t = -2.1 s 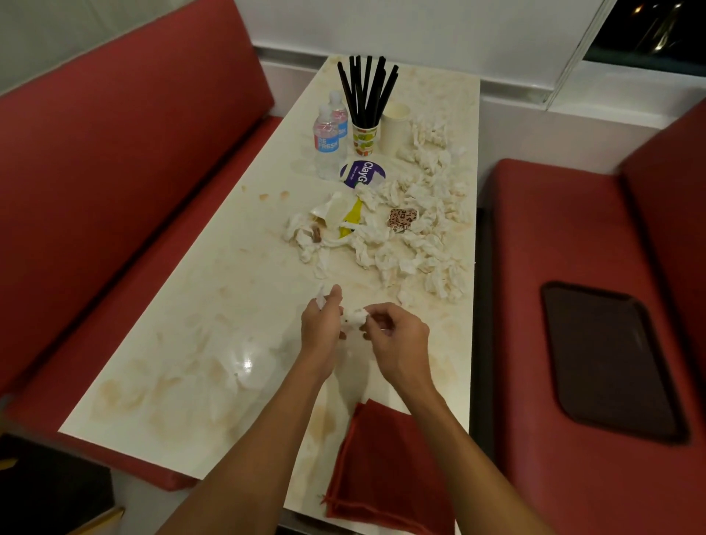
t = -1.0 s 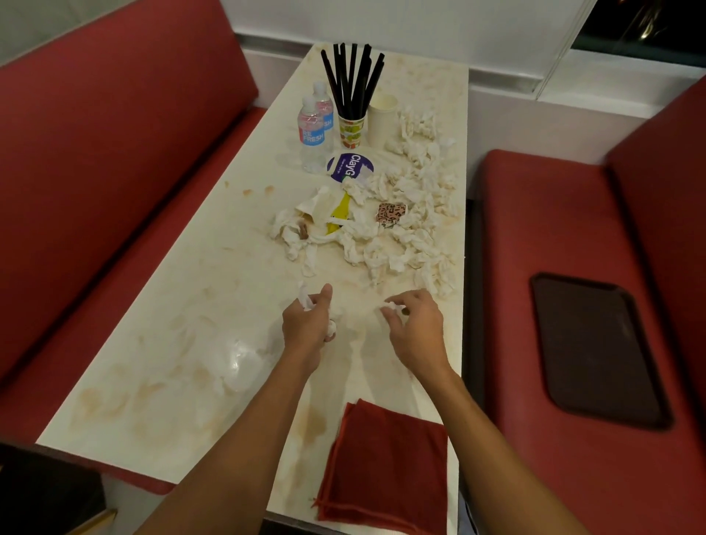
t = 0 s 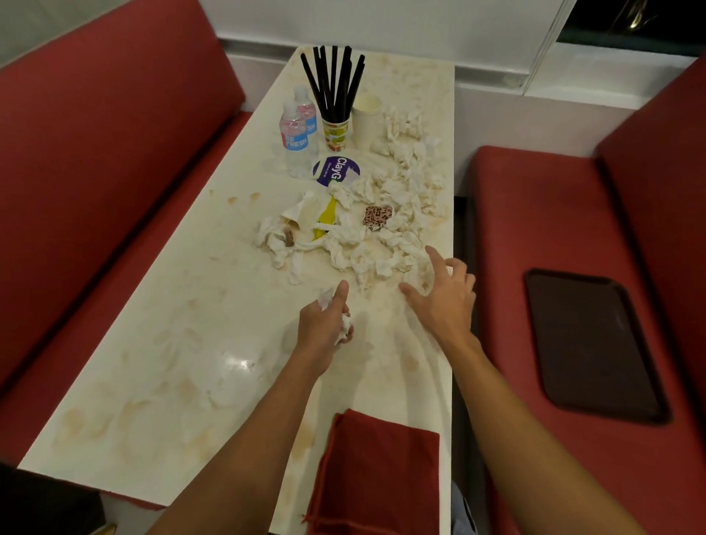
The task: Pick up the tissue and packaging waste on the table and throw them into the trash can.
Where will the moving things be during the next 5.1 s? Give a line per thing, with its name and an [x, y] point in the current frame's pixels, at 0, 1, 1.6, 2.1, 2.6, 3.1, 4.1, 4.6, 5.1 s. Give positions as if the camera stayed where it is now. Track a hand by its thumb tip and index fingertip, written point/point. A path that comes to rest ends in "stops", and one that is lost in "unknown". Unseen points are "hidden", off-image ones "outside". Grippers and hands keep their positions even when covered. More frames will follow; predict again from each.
crumpled white tissue wad: [340, 317] [325, 333] [323, 331] [316, 326] [309, 362] [267, 460] outside [303, 484] [307, 471]
crumpled white tissue bunch: [432, 272] [422, 323] [400, 324] [390, 295] [406, 328] [336, 496] outside [336, 488] [337, 476]
left hand: [346, 282]/[346, 313] [333, 298]/[332, 325] [331, 297]/[331, 320] [320, 292]/[322, 315] [319, 325]/[317, 350] [275, 418]/[282, 447] outside [303, 481]/[304, 484] [333, 485]/[318, 458]
right hand: [403, 286]/[431, 253] [427, 318]/[425, 308] [396, 326]/[391, 316] [375, 298]/[389, 296] [396, 333]/[391, 330] [337, 433]/[345, 467] outside [336, 485]/[334, 477] [334, 474]/[333, 461]

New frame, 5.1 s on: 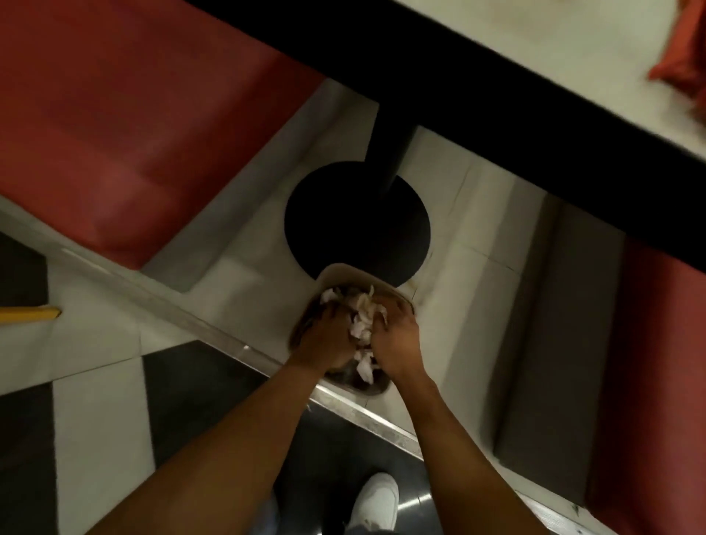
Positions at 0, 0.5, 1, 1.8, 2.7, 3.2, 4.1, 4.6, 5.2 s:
left hand: [366, 330]/[350, 294] [348, 335]/[343, 317] [377, 395]/[378, 356] unknown
right hand: [377, 311]/[376, 298] [353, 335]/[358, 315] [440, 418]/[434, 358] unknown

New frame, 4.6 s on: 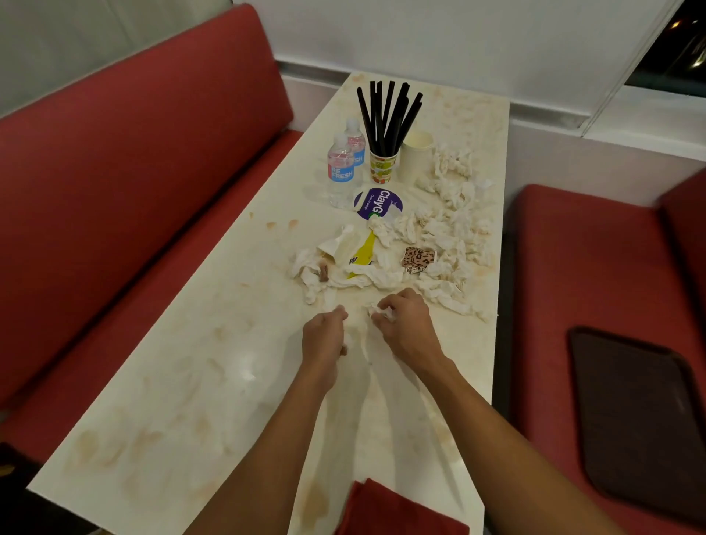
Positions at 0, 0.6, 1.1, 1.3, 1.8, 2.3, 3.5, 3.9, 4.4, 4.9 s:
balled white tissues: [341, 334] [344, 319] [341, 327] [346, 328] [347, 352] [317, 349] [295, 349] [286, 352] [292, 361] [278, 358]
twisted white tissues: [355, 280] [355, 280] [355, 280] [355, 280] [355, 280] [355, 280] [348, 274] [354, 271] [369, 293] [344, 282]
left hand: [339, 312]/[347, 321] [337, 292]/[352, 303] [351, 304]/[341, 309] [346, 308]/[347, 309] [342, 317]/[356, 323] [316, 323]/[316, 330] [293, 317]/[296, 322] [282, 321]/[284, 326] [291, 328]/[291, 335] [276, 327]/[277, 330]
right hand: [375, 314]/[379, 307] [380, 320]/[353, 312] [389, 288]/[382, 285] [392, 292]/[388, 289] [360, 352]/[359, 336] [369, 340]/[343, 322] [328, 273]/[354, 264] [340, 278]/[350, 283] [368, 296]/[363, 281] [345, 278]/[342, 261]

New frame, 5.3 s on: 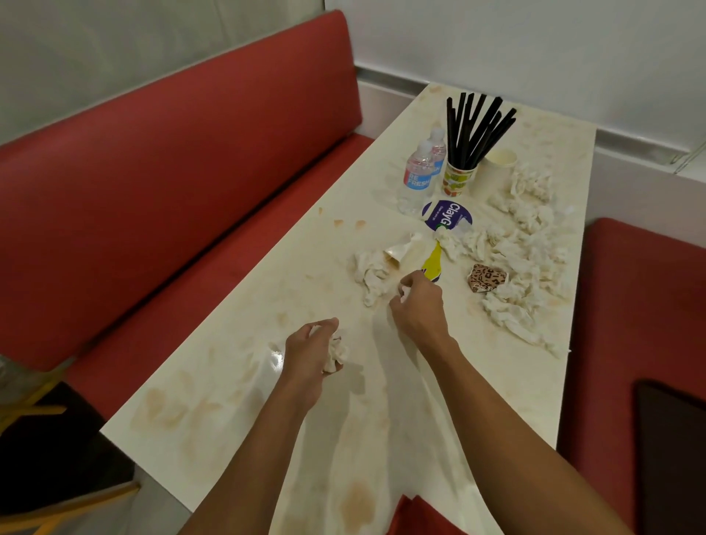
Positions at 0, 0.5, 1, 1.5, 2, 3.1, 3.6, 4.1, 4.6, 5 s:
balled white tissues: [335, 351] [319, 359] [314, 414] [307, 521] outside [339, 521] outside hidden hidden hidden
twisted white tissues: [405, 292] [377, 291] [398, 369] outside outside outside [357, 534] [338, 529] hidden hidden
crumpled white tissue: [372, 275] [369, 277] [376, 288] stops
left hand: [338, 322]/[336, 329] [323, 326]/[323, 332] [329, 383]/[326, 385] [326, 506]/[327, 493] outside outside/[343, 507] outside/[335, 507] outside/[313, 513] outside outside
right hand: [398, 298]/[403, 287] [369, 298]/[380, 298] [409, 373]/[390, 363] [366, 529]/outside outside outside/[372, 534] [355, 525]/[360, 515] [329, 525]/[341, 506] outside outside

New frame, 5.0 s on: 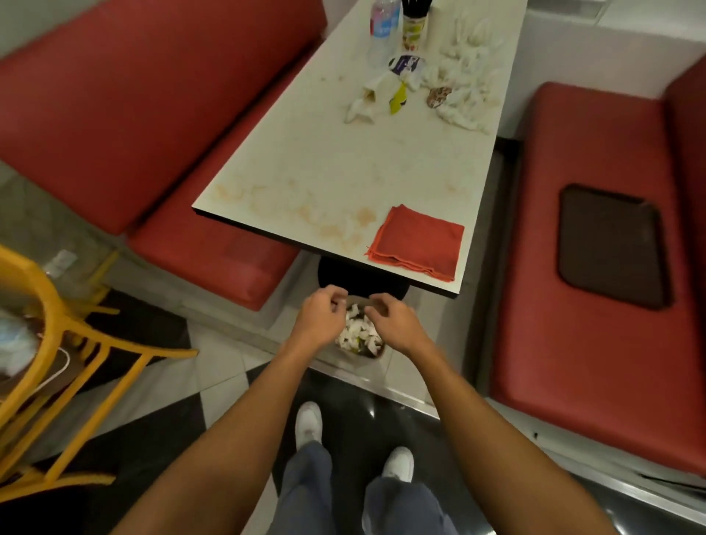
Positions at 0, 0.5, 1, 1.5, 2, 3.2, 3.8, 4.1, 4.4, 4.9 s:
crumpled white tissue: [360, 110] [360, 110] [360, 110] [350, 110] [350, 89] [379, 90] [330, 92] [324, 95] [334, 93] [394, 91]
yellow wrapper: [398, 98] [398, 98] [398, 98] [398, 98] [398, 98] [379, 101] [335, 123] [334, 126] [341, 125] [387, 128]
stained white napkin: [379, 88] [379, 88] [379, 88] [379, 88] [379, 88] [379, 88] [379, 88] [373, 89] [382, 84] [449, 102]
left hand: [342, 302]/[346, 295] [364, 200]/[368, 194] [347, 98]/[348, 94] [330, 90]/[336, 89] [342, 78]/[353, 81] [377, 84]/[384, 85] [342, 78]/[342, 91] [335, 98]/[336, 95] [341, 93]/[344, 91] [407, 86]/[406, 91]
right hand: [367, 308]/[371, 299] [397, 207]/[395, 199] [373, 107]/[376, 102] [347, 111]/[355, 104] [351, 89]/[351, 79] [372, 87]/[371, 85] [377, 74]/[380, 69] [354, 77]/[377, 69] [373, 90]/[387, 64] [431, 87]/[455, 86]

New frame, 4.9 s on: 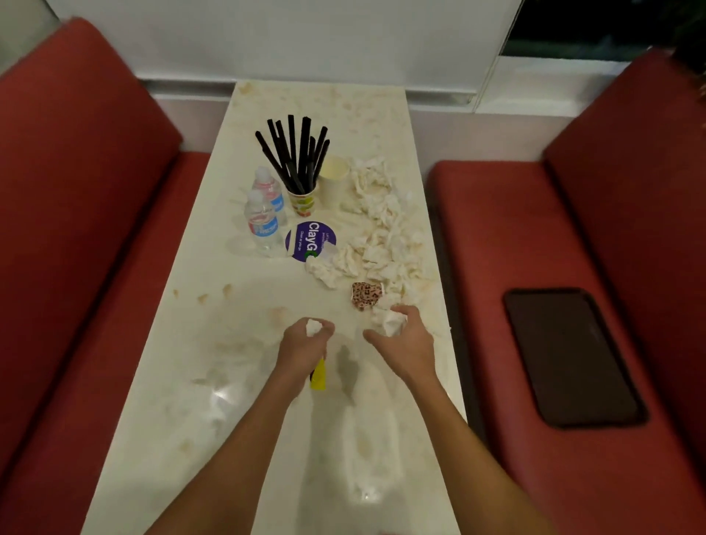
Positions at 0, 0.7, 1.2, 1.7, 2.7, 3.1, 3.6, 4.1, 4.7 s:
crumpled white tissue: [313, 328] [364, 354] [391, 404] outside outside outside outside hidden hidden
yellow wrapper: [319, 374] [403, 402] [445, 493] outside outside outside outside outside outside
stained white napkin: [389, 321] [410, 337] [410, 391] outside outside outside outside outside outside
left hand: [330, 322]/[330, 328] [368, 354]/[375, 350] [382, 394]/[397, 400] outside outside outside outside/[337, 534] outside outside
right hand: [367, 331]/[394, 310] [406, 343]/[416, 338] [398, 412]/[404, 404] outside outside outside outside outside/[348, 527] outside

